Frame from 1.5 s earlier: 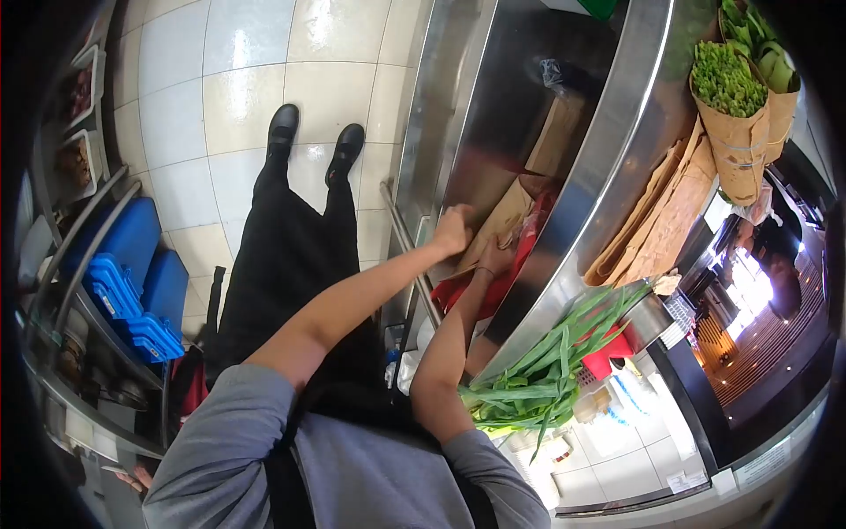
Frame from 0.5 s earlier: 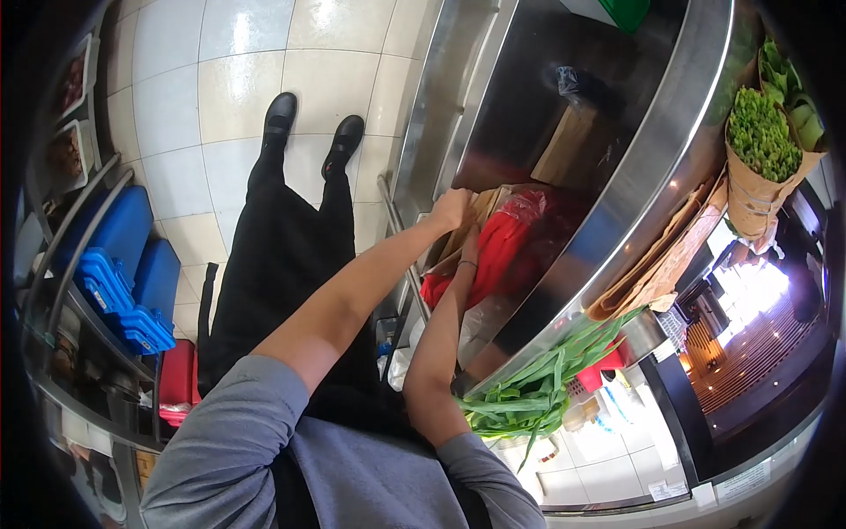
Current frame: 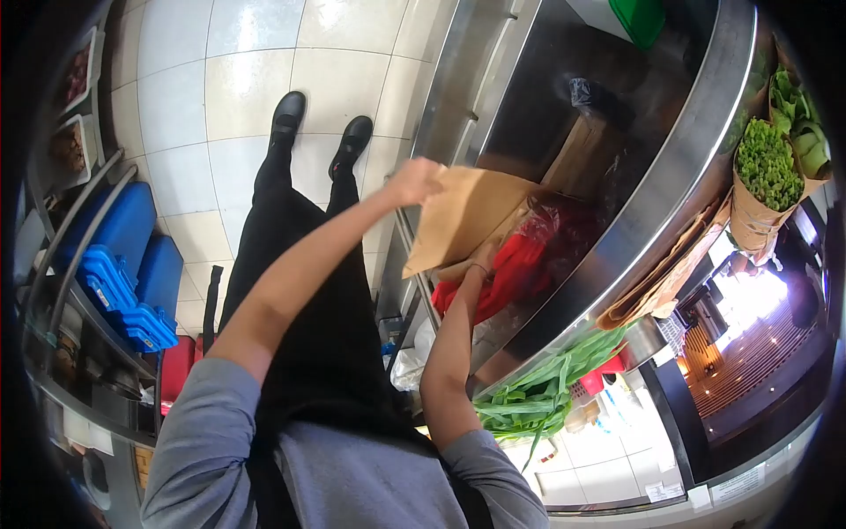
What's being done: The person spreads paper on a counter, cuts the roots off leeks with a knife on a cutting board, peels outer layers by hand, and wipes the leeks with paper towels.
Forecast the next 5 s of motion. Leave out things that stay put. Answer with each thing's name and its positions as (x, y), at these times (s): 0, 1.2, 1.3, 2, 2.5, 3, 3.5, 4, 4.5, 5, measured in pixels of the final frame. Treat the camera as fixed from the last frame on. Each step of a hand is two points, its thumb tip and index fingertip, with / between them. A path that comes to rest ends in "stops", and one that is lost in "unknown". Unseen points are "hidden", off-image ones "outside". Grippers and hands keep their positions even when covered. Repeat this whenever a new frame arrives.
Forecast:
large brown paper sheet: (465, 214) (110, 244) hidden (571, 396) (571, 447) (638, 387) (636, 271) (634, 286) stops
stack of folded brown paper: (668, 268) (668, 268) (668, 268) (668, 268) (686, 258) (771, 367) hidden hidden (301, 190) (466, 241)
red plastic bag: (509, 268) (476, 302) (476, 302) (476, 302) (476, 302) (476, 302) (476, 302) (476, 302) (479, 243) (479, 293)
right hand: (496, 232)/(504, 239) (291, 297)/(314, 222) (394, 513)/(400, 437) (580, 511)/(570, 507) (560, 518)/(557, 513) (655, 436)/(651, 425) (684, 307)/(692, 309) (461, 241)/(424, 209) (488, 272)/(491, 257) (498, 309)/(504, 300)

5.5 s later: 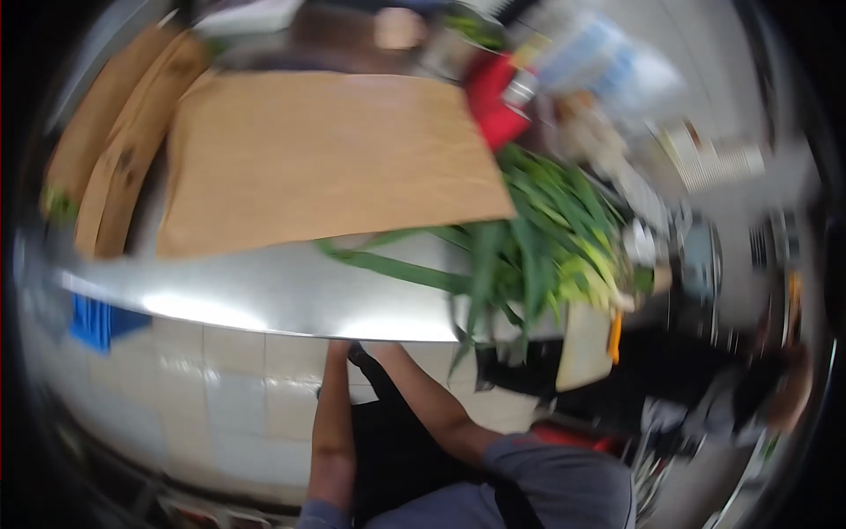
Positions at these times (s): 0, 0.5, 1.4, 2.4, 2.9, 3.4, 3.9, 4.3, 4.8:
orange-handled knife: (616, 324) (616, 324) (624, 342) (614, 353) (614, 341) (647, 369) (644, 366) (637, 372) (633, 354)
bunch of leeks: (542, 258) (542, 258) (542, 258) (542, 258) (551, 267) stops
left hand: (340, 305)/(331, 299) (277, 453)/(274, 446) (619, 306)/(628, 300) (601, 304)/(610, 285) (599, 310)/(605, 298) (600, 313)/(612, 294) (599, 314)/(610, 290) (595, 313)/(606, 293) (604, 302)/(607, 294)
right hand: (376, 292)/(367, 287) (540, 451)/(521, 451) (625, 360)/(623, 354) (616, 364)/(609, 370) (617, 352)/(610, 358) (648, 383)/(654, 374) (640, 394)/(653, 370) (634, 400)/(645, 375) (631, 382)/(641, 355)

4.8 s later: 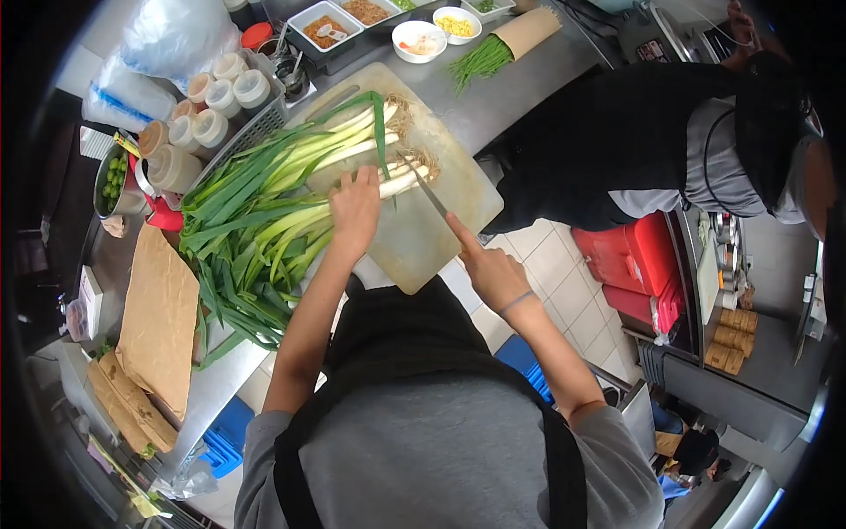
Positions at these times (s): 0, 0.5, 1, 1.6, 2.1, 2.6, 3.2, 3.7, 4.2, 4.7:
orange-handled knife: (448, 218) (446, 227) (466, 234) (500, 232) (490, 207) (481, 192) (450, 201) (431, 194) (451, 217) (444, 209)
bunch of leeks: (293, 222) (296, 226) (299, 225) (289, 229) (282, 253) (288, 255) (294, 251) (324, 253) stops
bunch of leeks: (297, 156) (297, 156) (297, 156) (297, 156) (297, 156) (297, 156) (297, 156) (284, 173) (274, 175) (277, 172)
left hand: (369, 190)/(370, 173) (370, 190)/(369, 172) (371, 218)/(362, 163) (345, 219)/(340, 181) (311, 229)/(312, 174) (357, 228)/(357, 185) (355, 242)/(354, 202) (355, 194)/(351, 159) (377, 136)/(392, 128) (365, 166)/(334, 156)
right hand: (465, 259)/(455, 216) (464, 261)/(450, 223) (469, 256)/(469, 217) (501, 252)/(509, 228) (491, 227)/(498, 205) (480, 213)/(489, 185) (459, 231)/(455, 195) (444, 220)/(433, 184) (458, 232)/(453, 196) (450, 227)/(448, 190)

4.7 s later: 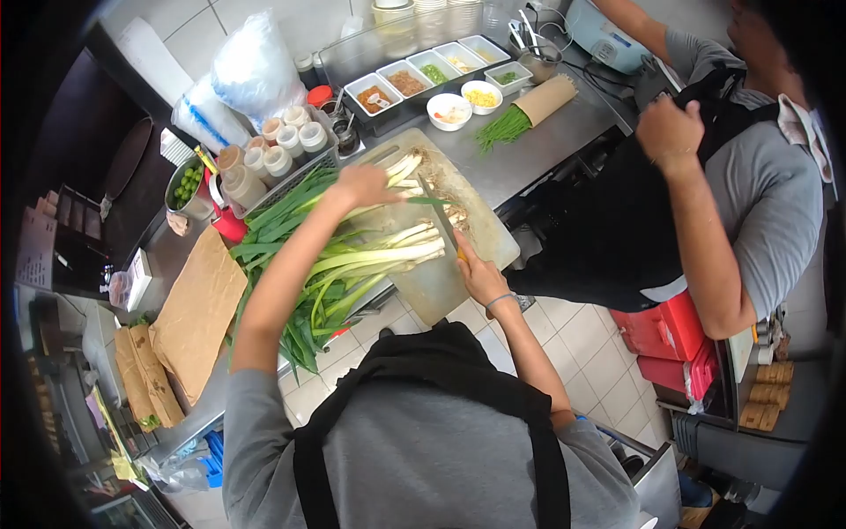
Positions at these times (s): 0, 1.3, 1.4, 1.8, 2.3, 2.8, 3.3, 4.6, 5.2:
orange-handled knife: (456, 247) (462, 239) (474, 258) (532, 290) (485, 270) (496, 230) (495, 233) (226, 475) outside
bunch of leeks: (324, 196) (325, 201) (322, 197) (328, 213) stops
leek root ends: (456, 217) (456, 217) (456, 217) (451, 211) (451, 208) (453, 176) (450, 189) (170, 479) outside
left hand: (393, 206)/(371, 196) (369, 188)/(388, 174) (371, 189)/(388, 176) (419, 182)/(437, 153) (443, 225)/(451, 192) (445, 182)/(449, 157) (437, 200)/(437, 171) (177, 463)/(162, 463) outside
right hand: (461, 263)/(460, 231) (469, 267)/(462, 235) (482, 276)/(475, 244) (535, 305)/(535, 281) (492, 279)/(486, 264) (505, 235)/(494, 222) (497, 242)/(493, 224) (235, 483)/(215, 462) outside

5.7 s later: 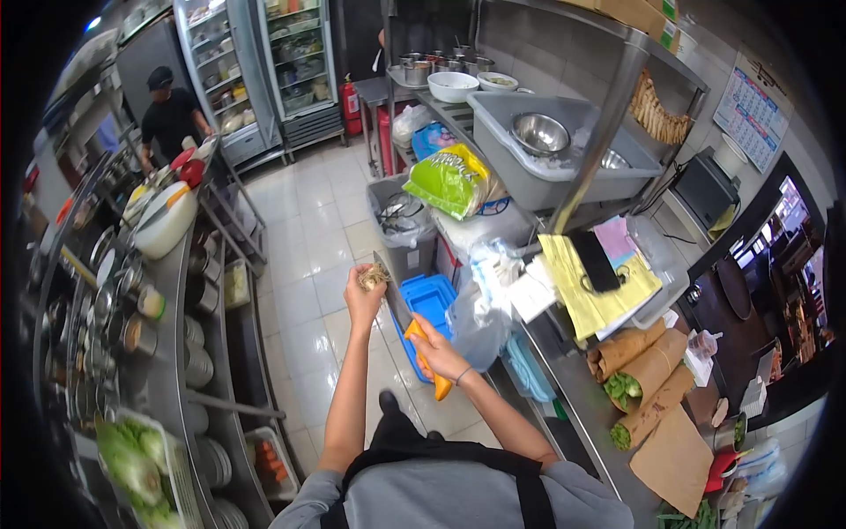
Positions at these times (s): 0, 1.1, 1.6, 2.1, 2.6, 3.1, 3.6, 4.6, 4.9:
orange-handled knife: (412, 328) (432, 407) outside outside hidden hidden outside hidden hidden
stained paper-wrapped lettuce roll: (654, 409) (654, 409) (654, 409) (654, 409) (654, 409) (654, 409) (654, 409) (667, 411) (689, 390)
left hand: (380, 283)/(369, 268) (407, 235)/(404, 229) (467, 453)/(473, 451) (505, 455)/(504, 455) (549, 470)/(544, 466) (542, 507)/(536, 500) (636, 507)/(648, 499) (662, 433)/(692, 404) (683, 416)/(716, 386)
right hand: (411, 338)/(411, 317) (424, 403)/(434, 406) outside outside outside unknown

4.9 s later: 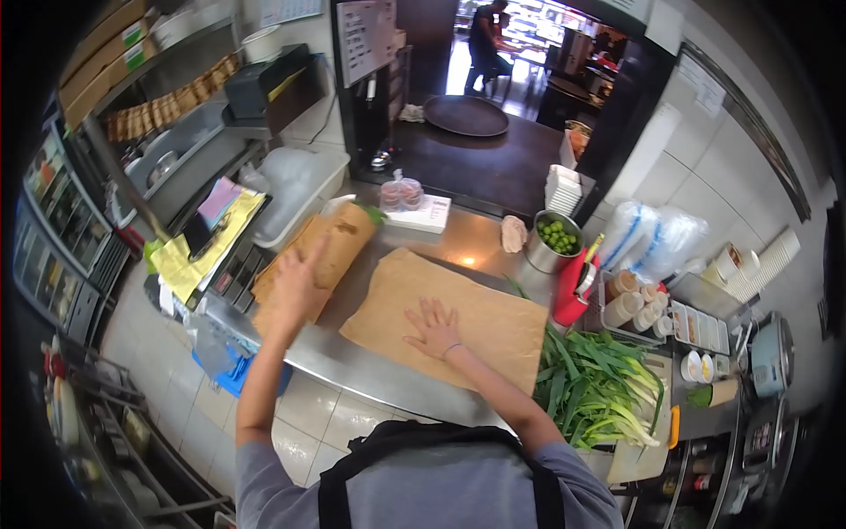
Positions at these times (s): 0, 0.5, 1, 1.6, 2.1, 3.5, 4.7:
large brown paper sheet: (447, 321) (435, 321) (437, 326) (464, 332) stops
stained paper-wrapped lettuce roll: (324, 262) (292, 244) stops
pair of trimmed leeks: hidden hidden hidden hidden (633, 420) (623, 303) (427, 317)
single trimmed leek: hidden hidden hidden hidden hidden (624, 409) (648, 406)
left hand: (324, 293)/(325, 236) (294, 267)/(293, 216) (404, 331)/(399, 300) (505, 331)/(520, 313) (629, 428)/(639, 417) (639, 260)/(641, 215) (454, 296)/(467, 285)
right hand: (406, 341)/(409, 311) (390, 341)/(394, 308) (454, 372)/(469, 343) (602, 434)/(600, 424) (643, 441)/(640, 442) (660, 417)/(660, 420) (679, 412)/(680, 412)

